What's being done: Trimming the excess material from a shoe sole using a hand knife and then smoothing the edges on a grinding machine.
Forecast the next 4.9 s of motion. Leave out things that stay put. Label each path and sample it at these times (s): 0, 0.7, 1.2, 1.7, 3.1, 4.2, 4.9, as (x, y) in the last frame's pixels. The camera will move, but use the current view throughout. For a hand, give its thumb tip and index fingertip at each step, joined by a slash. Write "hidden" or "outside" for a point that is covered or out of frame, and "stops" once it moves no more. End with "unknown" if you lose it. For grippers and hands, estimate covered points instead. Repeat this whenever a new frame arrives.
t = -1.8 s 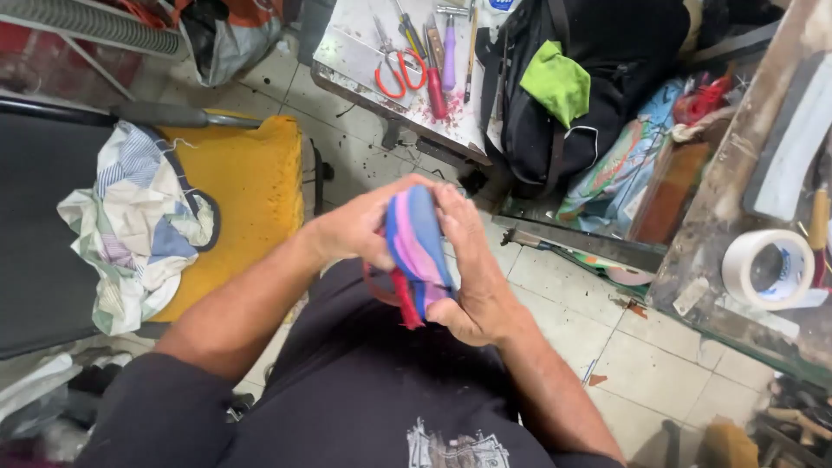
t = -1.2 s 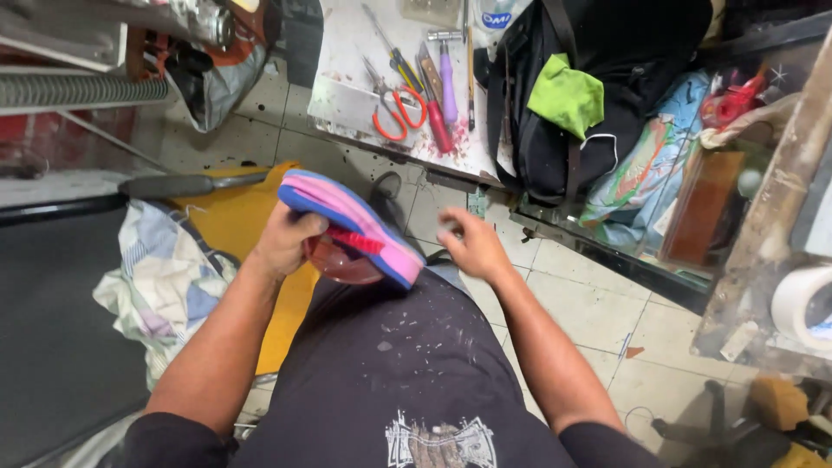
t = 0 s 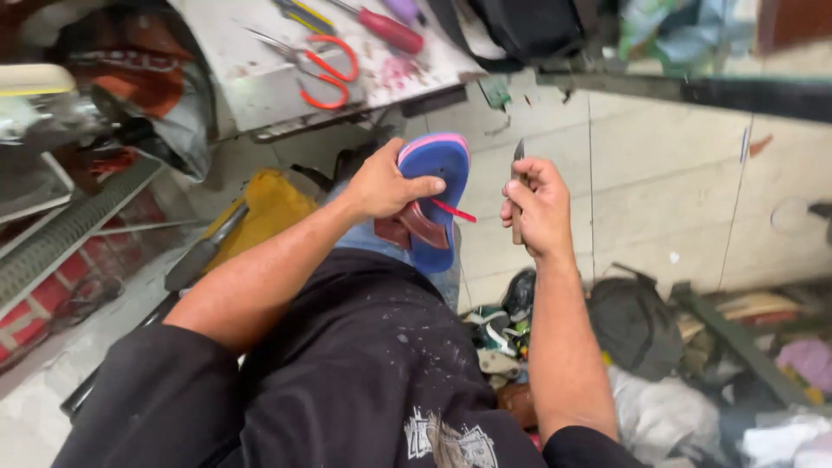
blue and pink sandal with red strap: (430, 199) (446, 224) (396, 247) (383, 248) (394, 253) (405, 238) (410, 234)
wooden-handled knife: (517, 195) (498, 277) (412, 278) (405, 289) (395, 287) (429, 277) (398, 275)
left hand: (443, 185)/(415, 163) (438, 224)/(456, 210) (383, 239)/(409, 235) (370, 273)/(398, 230) (380, 268)/(404, 241) (405, 246)/(417, 226) (411, 243)/(420, 221)
right hand: (512, 184)/(517, 168) (500, 276)/(493, 262) (406, 268)/(418, 264) (401, 288)/(411, 271) (379, 277)/(394, 278) (422, 269)/(430, 270) (398, 265)/(399, 266)

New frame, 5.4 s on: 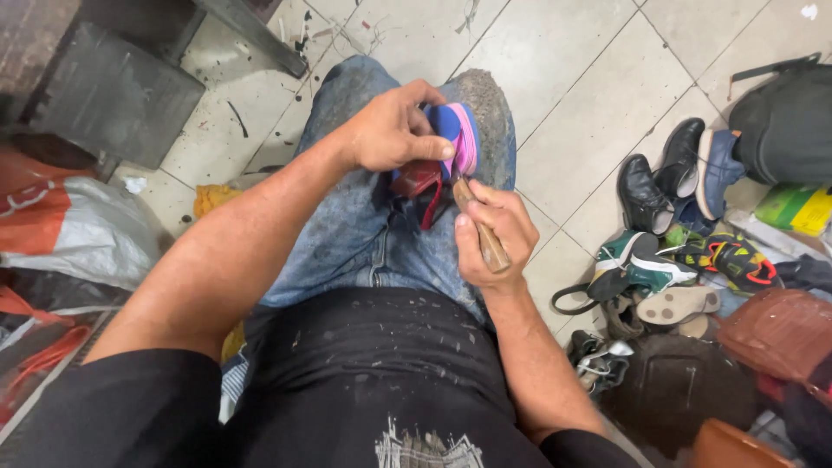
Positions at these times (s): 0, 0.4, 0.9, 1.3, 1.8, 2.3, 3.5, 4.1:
blue and pink sandal with red strap: (446, 149) (447, 148) (444, 149) (447, 151) (443, 165) (439, 168) (444, 174) (441, 181)
wooden-handled knife: (477, 221) (477, 215) (485, 191) (483, 214) (483, 238) (467, 227) (469, 236) (479, 230)
left hand: (452, 154)/(444, 110) (448, 156)/(446, 108) (447, 151)/(444, 111) (447, 159)/(444, 113) (458, 159)/(444, 130) (450, 168)/(450, 133) (441, 181)/(446, 139) (438, 196)/(443, 150)
right hand: (465, 214)/(470, 206) (466, 207)/(467, 201) (472, 174)/(473, 174) (471, 202)/(473, 203) (466, 227)/(467, 225) (454, 213)/(455, 208) (455, 220)/(455, 220) (466, 216)/(465, 216)

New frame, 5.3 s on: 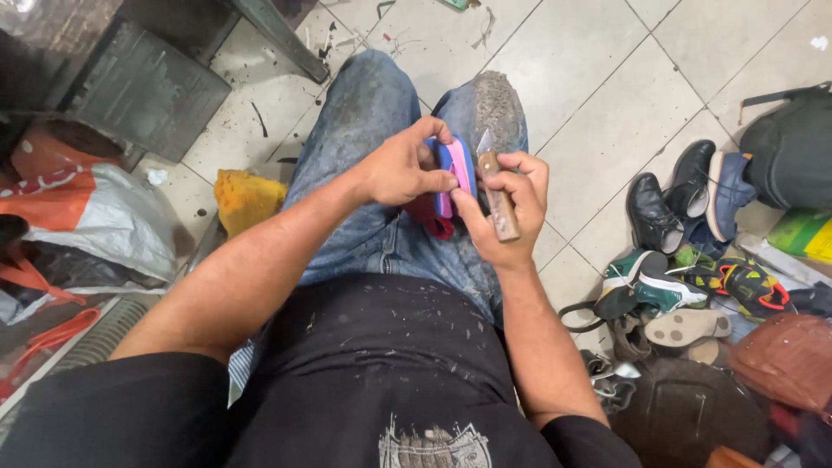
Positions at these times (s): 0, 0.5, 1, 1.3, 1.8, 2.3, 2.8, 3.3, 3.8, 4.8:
blue and pink sandal with red strap: (450, 179) (456, 177) (455, 179) (450, 177) (483, 148) (490, 153) (490, 151) (483, 148) (467, 160) (466, 164)
wooden-handled knife: (495, 190) (496, 234) (476, 225) (560, 233) (514, 198) (549, 170) (556, 162) (545, 158) (573, 221) (513, 203)
left hand: (450, 185)/(447, 147) (445, 176)/(455, 141) (442, 178)/(454, 142) (448, 176)/(457, 139) (520, 173)/(454, 161) (487, 147)/(461, 158) (494, 132)/(477, 148) (492, 131)/(471, 149) (471, 149)/(450, 165) (483, 160)/(455, 178)
right hand: (455, 187)/(492, 183) (473, 226)/(482, 220) (461, 214)/(462, 215) (529, 221)/(542, 228) (499, 185)/(519, 199) (513, 171)/(554, 157) (519, 162)/(551, 144) (509, 159)/(535, 142) (592, 238)/(567, 210) (497, 188)/(505, 191)

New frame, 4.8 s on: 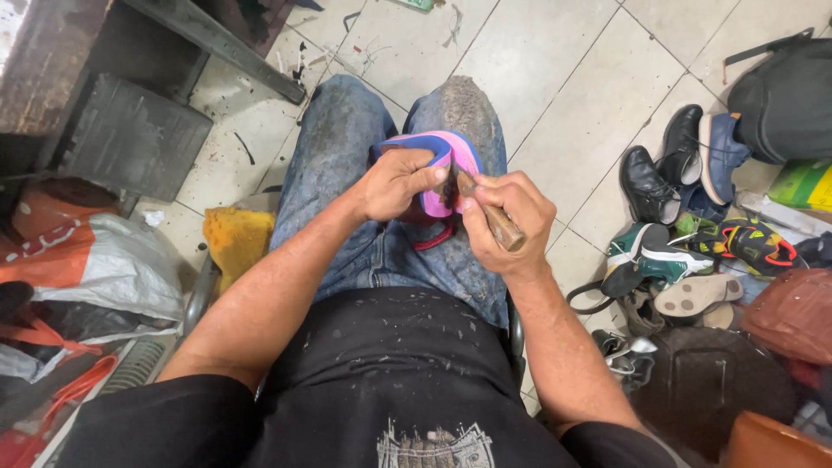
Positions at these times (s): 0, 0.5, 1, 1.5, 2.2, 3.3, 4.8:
blue and pink sandal with red strap: (439, 175) (436, 176) (435, 175) (441, 178) (443, 183) (451, 169) (460, 155)
wooden-handled knife: (487, 209) (489, 224) (484, 198) (474, 233) (491, 224) (520, 219) (540, 155)
left hand: (454, 169)/(431, 189) (447, 172)/(427, 190) (447, 170)/(428, 189) (455, 179)/(434, 184) (444, 177)/(417, 178) (445, 153)/(431, 159) (455, 175)/(429, 148)
right hand: (469, 197)/(478, 198) (474, 215)/(481, 219) (469, 182)/(477, 187) (460, 223)/(466, 224) (466, 210)/(477, 215) (495, 202)/(500, 209) (520, 156)/(522, 161)

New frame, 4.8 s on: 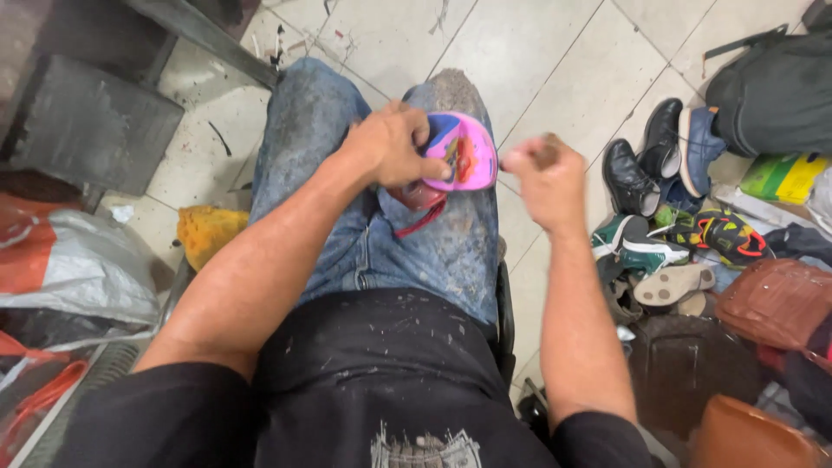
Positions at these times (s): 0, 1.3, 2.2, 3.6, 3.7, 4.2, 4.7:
wooden-handled knife: (533, 156) (503, 193) (504, 180) (472, 148) (502, 117) (601, 79) (475, 62)
left hand: (447, 176)/(419, 149) (457, 157)/(434, 107) (458, 154)/(432, 108) (454, 163)/(430, 115) (454, 162)/(432, 114) (453, 152)/(429, 107) (461, 144)/(438, 106)
right hand: (512, 156)/(514, 162) (507, 205)/(507, 178) (506, 185)/(497, 177) (478, 153)/(486, 134) (492, 130)/(510, 113) (573, 92)/(597, 91) (477, 92)/(479, 41)

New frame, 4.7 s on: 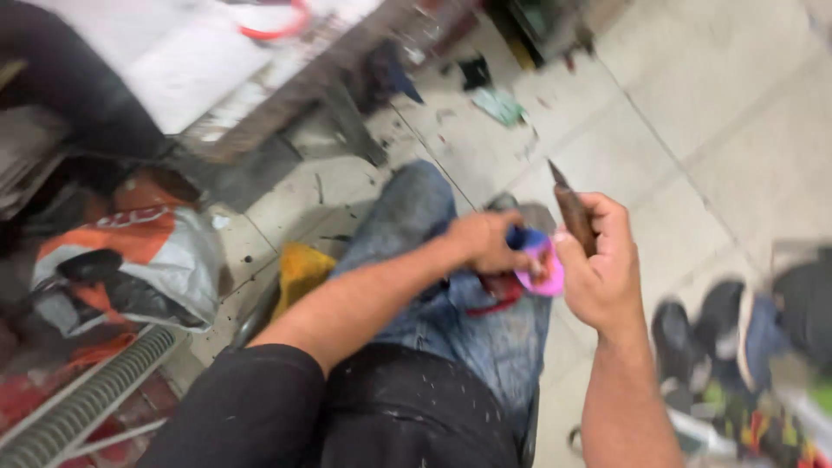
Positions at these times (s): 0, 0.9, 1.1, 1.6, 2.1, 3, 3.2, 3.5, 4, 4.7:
blue and pink sandal with red strap: (526, 264) (489, 236) (494, 245) (438, 217) (399, 275) (389, 252) (390, 250) (396, 247) (385, 248) (368, 253)
wooden-handled knife: (572, 212) hidden hidden hidden hidden hidden hidden hidden outside outside
left hand: (537, 264)/(523, 227) (500, 222)/(493, 199) (508, 230)/(502, 217) (441, 254)/(412, 238) (400, 260)/(403, 225) (378, 230)/(376, 214) (385, 235)/(382, 222) (395, 231)/(390, 216) (386, 213)/(376, 185) (328, 223)/(340, 224)
right hand: (568, 234)/(580, 199) (623, 203)/(645, 186) (554, 277)/(567, 269) (442, 222)/(468, 192) (406, 266)/(415, 229) (385, 232)/(391, 220) (381, 239)/(387, 219) (397, 233)/(401, 217) (387, 219)/(390, 200) (345, 199)/(347, 176)

